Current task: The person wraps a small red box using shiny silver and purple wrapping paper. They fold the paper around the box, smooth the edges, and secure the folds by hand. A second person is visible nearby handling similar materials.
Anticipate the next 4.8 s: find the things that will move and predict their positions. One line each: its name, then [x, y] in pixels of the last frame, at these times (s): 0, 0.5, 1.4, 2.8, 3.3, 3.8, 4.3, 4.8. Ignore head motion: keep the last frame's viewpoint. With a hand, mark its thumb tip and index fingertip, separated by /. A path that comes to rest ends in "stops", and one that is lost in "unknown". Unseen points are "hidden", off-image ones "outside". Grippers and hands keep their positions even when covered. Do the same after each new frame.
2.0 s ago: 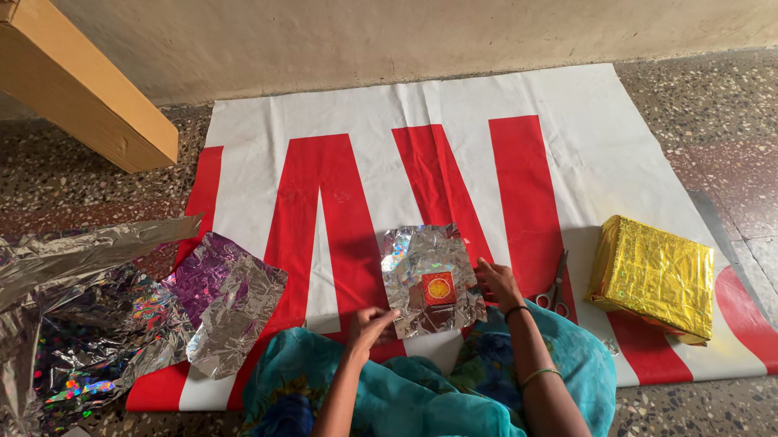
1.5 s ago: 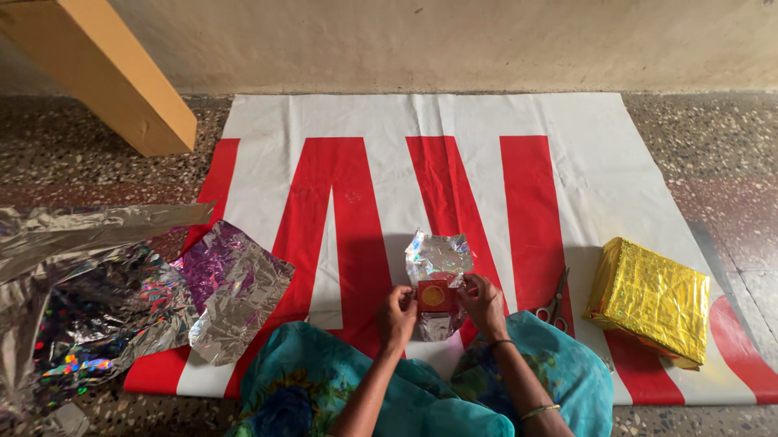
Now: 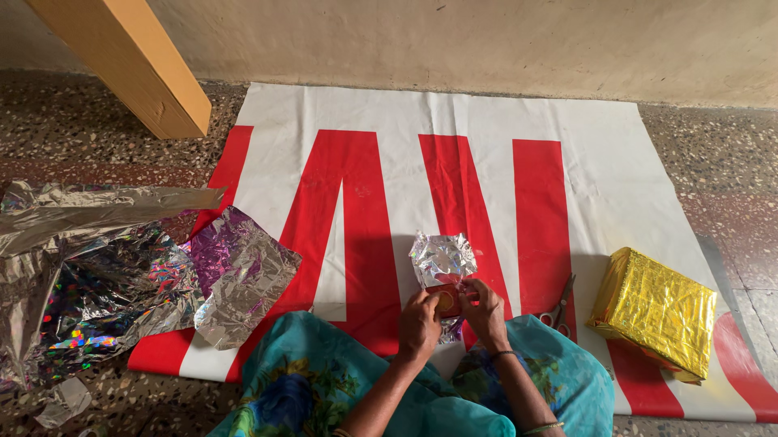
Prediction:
left hand: [435, 311]/[438, 294] [424, 293]/[409, 283] [415, 313]/[400, 306] [415, 314]/[405, 319] [416, 301]/[405, 310] [413, 313]/[406, 315] [410, 297]/[411, 286] [429, 295]/[425, 274]
right hand: [462, 294]/[465, 283] [483, 286]/[490, 273] [461, 316]/[451, 275] [464, 302]/[480, 265] [495, 291]/[497, 299] [491, 289]/[494, 287] [493, 281]/[482, 283] [498, 271]/[474, 272]

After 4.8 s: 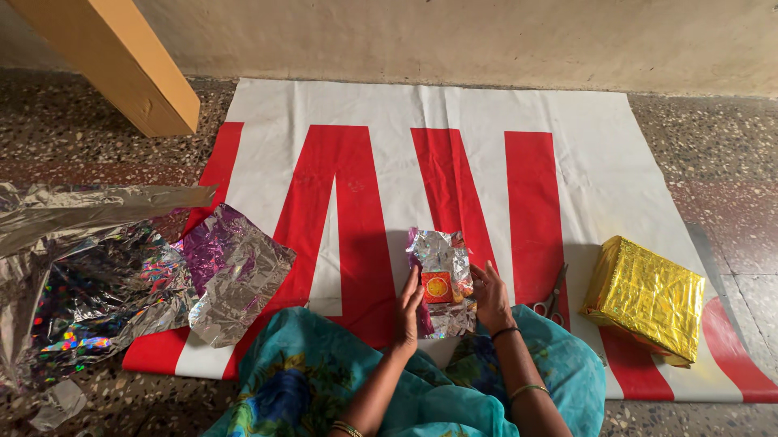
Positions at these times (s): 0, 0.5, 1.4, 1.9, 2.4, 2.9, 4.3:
square silver and purple foil sheet: [440, 280] [432, 279] [431, 270] [431, 263] [430, 261] [429, 256] [415, 271]
left hand: [420, 287]/[416, 267] [424, 283]/[396, 262] [425, 287]/[410, 262] [435, 285]/[420, 258] [443, 295]/[422, 255] [445, 288]/[434, 257] [407, 288]/[401, 282]
right hand: [488, 263]/[465, 264] [459, 269]/[465, 258] [450, 266]/[452, 252] [445, 267]/[448, 252] [464, 260]/[458, 246] [433, 278]/[440, 253] [431, 326]/[440, 280]

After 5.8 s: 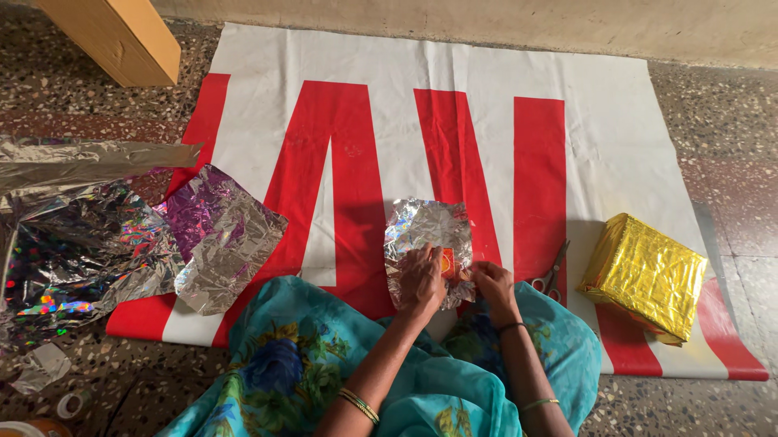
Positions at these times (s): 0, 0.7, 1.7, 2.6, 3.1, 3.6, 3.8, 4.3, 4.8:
small red box: [444, 262] [446, 263] [439, 261] [434, 259] [433, 257] [430, 259] stops
left hand: [435, 274]/[437, 247] [441, 277]/[438, 248] [428, 274]/[431, 254] [433, 266]/[433, 246] [442, 259]/[428, 252] [436, 256]/[429, 247] [434, 255]/[428, 247] [410, 249]/[399, 242] [406, 261]/[397, 262]
right hand: [474, 273]/[471, 266] [478, 267]/[481, 265] [459, 264]/[459, 256] [440, 283]/[438, 265] [427, 323]/[445, 274] [459, 280]/[460, 263] [445, 276]/[453, 244] [433, 272]/[438, 240] [432, 269]/[439, 240]

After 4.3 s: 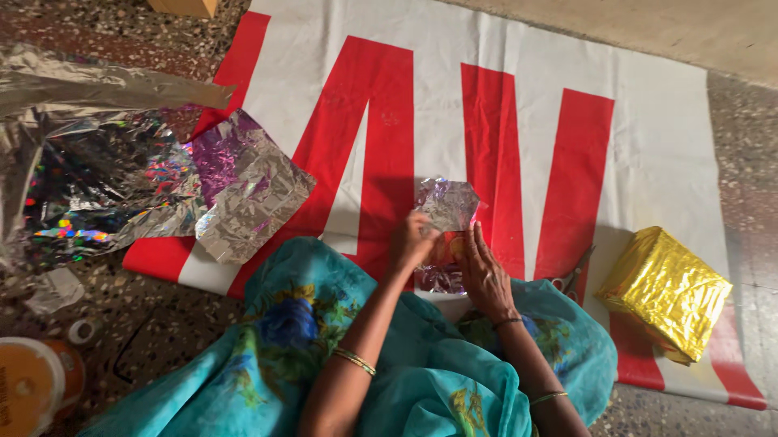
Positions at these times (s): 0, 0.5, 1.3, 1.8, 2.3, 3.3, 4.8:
square silver and purple foil sheet: [444, 231] [444, 228] [454, 221] [455, 218] [448, 220] [442, 242] [443, 229]
left hand: [436, 230]/[427, 221] [430, 242]/[421, 241] [444, 232]/[446, 234] [449, 230]/[451, 229] [435, 229]/[418, 242] [413, 222]/[402, 218] [455, 266]/[466, 236]
right hand: [460, 256]/[471, 225] [459, 253]/[471, 225] [441, 268]/[477, 226] [452, 263]/[479, 226] [451, 267]/[475, 227] [472, 273]/[493, 239] [466, 269]/[480, 244]

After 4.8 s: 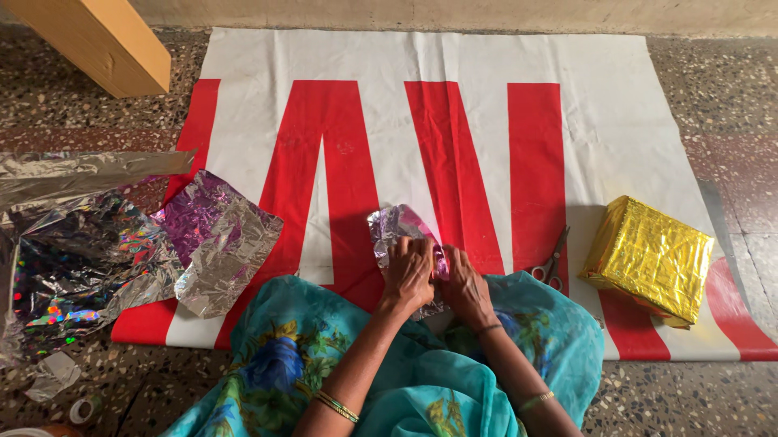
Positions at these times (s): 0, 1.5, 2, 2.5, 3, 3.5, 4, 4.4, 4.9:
small red box: [438, 262] [431, 241] [419, 245] [414, 239] [414, 244] [410, 241] [413, 236] [417, 235] [398, 242]
square silver and purple foil sheet: [407, 244] [442, 259] [435, 240] [434, 251] [432, 244] [435, 242] [435, 239] [431, 243] [418, 243]
left hand: [426, 278]/[429, 246] [429, 260]/[417, 217] [401, 257]/[415, 221] [386, 242]/[368, 235] [386, 260]/[372, 261] [385, 254]/[377, 247] [390, 246]/[383, 251] [385, 242]/[379, 249] [379, 250]/[374, 251]
right hand: [439, 278]/[446, 251] [467, 236]/[470, 219] [461, 233]/[464, 215] [456, 245]/[481, 212] [419, 266]/[428, 222] [414, 260]/[421, 219] [416, 256]/[420, 221] [416, 256]/[420, 225] [408, 266]/[418, 220]

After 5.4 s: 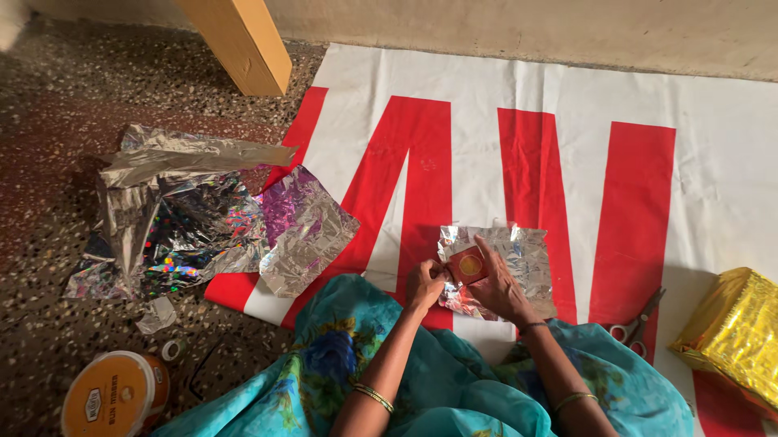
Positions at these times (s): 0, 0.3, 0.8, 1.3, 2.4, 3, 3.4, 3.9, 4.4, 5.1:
small red box: [469, 266] [475, 266] [476, 265] [507, 249] [566, 259] [564, 253] [573, 250] [514, 298] [485, 299] [482, 274]
square silver and purple foil sheet: [497, 271] [496, 271] [496, 273] [493, 271] [420, 174] stops
narrow silver foil sheet: [309, 245] [309, 245] [309, 245] [309, 245] [307, 245] [446, 271] [498, 302] [484, 314] [525, 273] [574, 246]
purple and silver foil sheet: [288, 202] [288, 202] [288, 202] [288, 202] [288, 202] [288, 202] [288, 202] [298, 211] [400, 224] [465, 275]
left hand: [446, 273]/[441, 271] [445, 272]/[438, 271] [455, 272]/[453, 268] [449, 262]/[448, 261] [350, 243]/[329, 225] [464, 291]/[466, 270] [481, 295]/[472, 261] [348, 239]/[320, 225] [422, 280]/[423, 254] [481, 338]/[494, 323]
right hand: [469, 287]/[477, 238] [476, 285]/[482, 250] [470, 284]/[482, 248] [505, 272]/[520, 240] [558, 271]/[587, 249] [556, 266]/[586, 245] [565, 265]/[593, 243] [524, 309]/[510, 274] [491, 301]/[494, 277] [479, 296]/[489, 254]

